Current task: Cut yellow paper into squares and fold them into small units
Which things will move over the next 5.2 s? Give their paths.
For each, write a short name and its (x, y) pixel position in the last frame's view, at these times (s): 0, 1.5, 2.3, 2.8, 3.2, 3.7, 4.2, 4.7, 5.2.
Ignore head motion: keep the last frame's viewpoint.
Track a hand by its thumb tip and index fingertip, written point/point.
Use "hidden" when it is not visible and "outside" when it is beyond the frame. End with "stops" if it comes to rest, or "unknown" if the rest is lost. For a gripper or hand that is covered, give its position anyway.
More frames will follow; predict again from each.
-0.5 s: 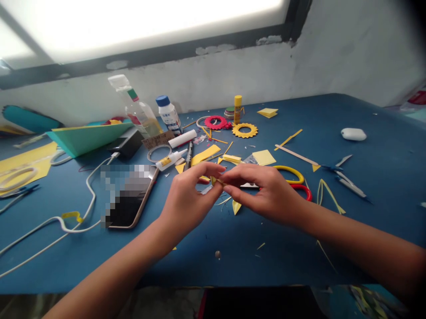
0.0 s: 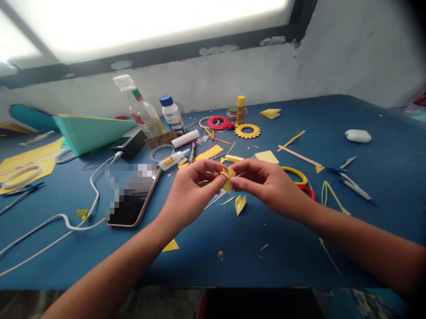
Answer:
folded yellow paper unit: (228, 181) (221, 183) (225, 184) (231, 184) (231, 182) (229, 182) (222, 174) (194, 153) (193, 154)
folded yellow paper unit: (240, 205) (237, 207) (229, 185) (234, 183) (235, 182) (233, 181) (225, 174) (195, 152) (193, 152)
folded yellow paper unit: (234, 159) (234, 159) (234, 159) (234, 159) (234, 159) (234, 159) (234, 159) (234, 159) (204, 175)
left hand: (231, 176)/(227, 172) (217, 180)/(223, 181) (223, 184)/(231, 182) (230, 186)/(235, 182) (234, 188)/(237, 183) (233, 186)/(236, 183) (219, 173)/(221, 170) (190, 154)/(192, 149) (189, 154)/(191, 151)
right hand: (231, 182)/(226, 176) (240, 202)/(238, 205) (233, 187)/(231, 188) (240, 180)/(235, 176) (240, 178)/(237, 178) (237, 179)/(236, 180) (245, 164)/(238, 166) (208, 175)/(205, 176) (205, 179)/(196, 177)

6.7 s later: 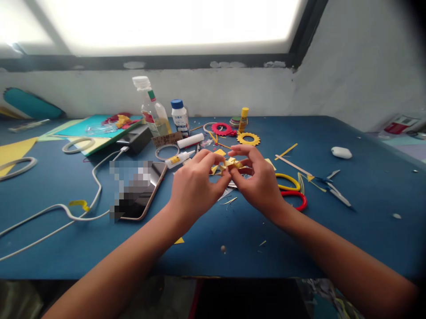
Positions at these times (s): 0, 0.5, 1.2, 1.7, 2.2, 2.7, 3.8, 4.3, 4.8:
folded yellow paper unit: (227, 164) (229, 164) (232, 165) (230, 164) (227, 161) (206, 162) (213, 178) (227, 160) (229, 164)
folded yellow paper unit: (230, 162) (233, 163) (236, 162) (235, 163) (231, 161) (209, 162) (206, 181) stops
folded yellow paper unit: (237, 164) (239, 162) (240, 160) (242, 162) (233, 160) (212, 169) hidden hidden hidden
left hand: (225, 171)/(224, 164) (226, 171)/(225, 164) (230, 173)/(228, 166) (231, 171)/(230, 165) (220, 164)/(218, 162) (202, 165)/(199, 164) (208, 174)/(205, 178) (225, 164)/(225, 159) (232, 169)/(229, 167)
right hand: (231, 168)/(230, 151) (234, 164)/(233, 150) (240, 162)/(238, 154) (239, 164)/(240, 155) (264, 147)/(252, 139) (230, 160)/(229, 162) (224, 181)/(217, 180) (229, 167)/(225, 157) (227, 175)/(228, 166)

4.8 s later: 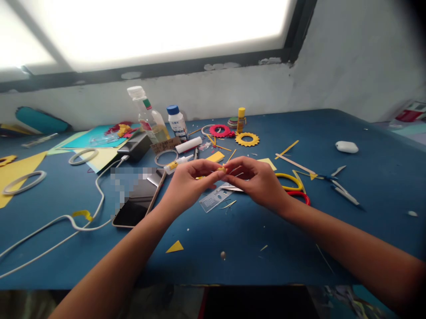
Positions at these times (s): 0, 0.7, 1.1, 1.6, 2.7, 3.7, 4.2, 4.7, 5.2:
folded yellow paper unit: (224, 168) (224, 169) (223, 175) (227, 168) (203, 170) (199, 178) stops
left hand: (226, 174)/(224, 171) (225, 174)/(226, 167) (221, 173)/(223, 166) (231, 177)/(230, 165) (202, 170)/(206, 163) (198, 175)/(200, 170) (194, 179)/(195, 179) (196, 181)/(198, 182) (197, 181)/(198, 181)
right hand: (222, 179)/(223, 170) (224, 178)/(223, 169) (225, 176)/(222, 169) (230, 164)/(230, 163) (206, 174)/(207, 173) (199, 175)/(203, 173) (199, 178)/(202, 175) (198, 180)/(200, 177) (197, 178)/(198, 175)

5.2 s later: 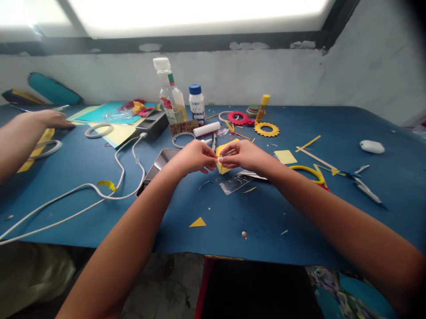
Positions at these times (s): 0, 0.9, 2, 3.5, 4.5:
folded yellow paper unit: (220, 164) (220, 164) (219, 162) (226, 145) (247, 148)
folded yellow paper unit: (225, 168) (225, 168) (229, 167) (234, 143) (259, 145)
left hand: (218, 163)/(219, 164) (220, 162)/(218, 163) (222, 165)/(218, 161) (232, 153)/(228, 143) (253, 157)/(248, 144)
right hand: (218, 160)/(220, 158) (234, 151)/(233, 150) (228, 161)/(227, 163) (236, 140)/(235, 141) (258, 148)/(255, 145)

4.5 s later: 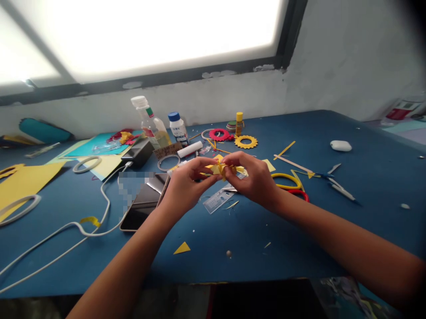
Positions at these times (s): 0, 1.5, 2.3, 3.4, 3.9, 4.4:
folded yellow paper unit: (218, 169) (224, 172) (218, 168) (225, 175) stops
folded yellow paper unit: (222, 168) (229, 170) (226, 170) (230, 172) (232, 169) (235, 172)
left hand: (224, 177)/(219, 165) (226, 182)/(225, 167) (223, 175)/(218, 164) (230, 184)/(225, 170) (228, 185)/(229, 169) (228, 177)/(224, 167)
right hand: (227, 168)/(224, 166) (230, 172)/(223, 159) (232, 159)/(227, 152) (234, 183)/(234, 169) (235, 182)/(236, 171) (248, 167)/(243, 161)

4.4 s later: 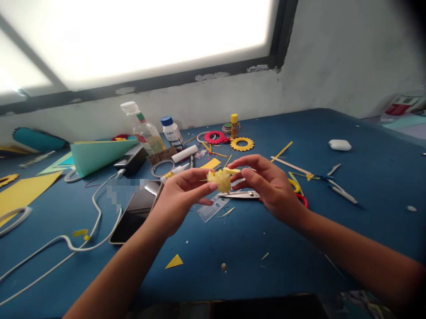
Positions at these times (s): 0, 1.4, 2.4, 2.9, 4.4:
folded yellow paper unit: (218, 180) (219, 181) (217, 186) (231, 171) (231, 171)
folded yellow paper unit: (226, 181) (225, 181) (236, 180) (240, 151) (232, 159)
yellow paper square: (263, 168) (263, 168) (263, 168) (263, 168) (249, 165)
left hand: (219, 185)/(216, 174) (224, 186)/(222, 176) (221, 187)/(222, 176) (231, 154)/(231, 155) (246, 165)/(245, 157)
right hand: (239, 175)/(234, 168) (228, 194)/(226, 187) (235, 180)/(231, 171) (240, 140)/(238, 141) (240, 170)/(234, 160)

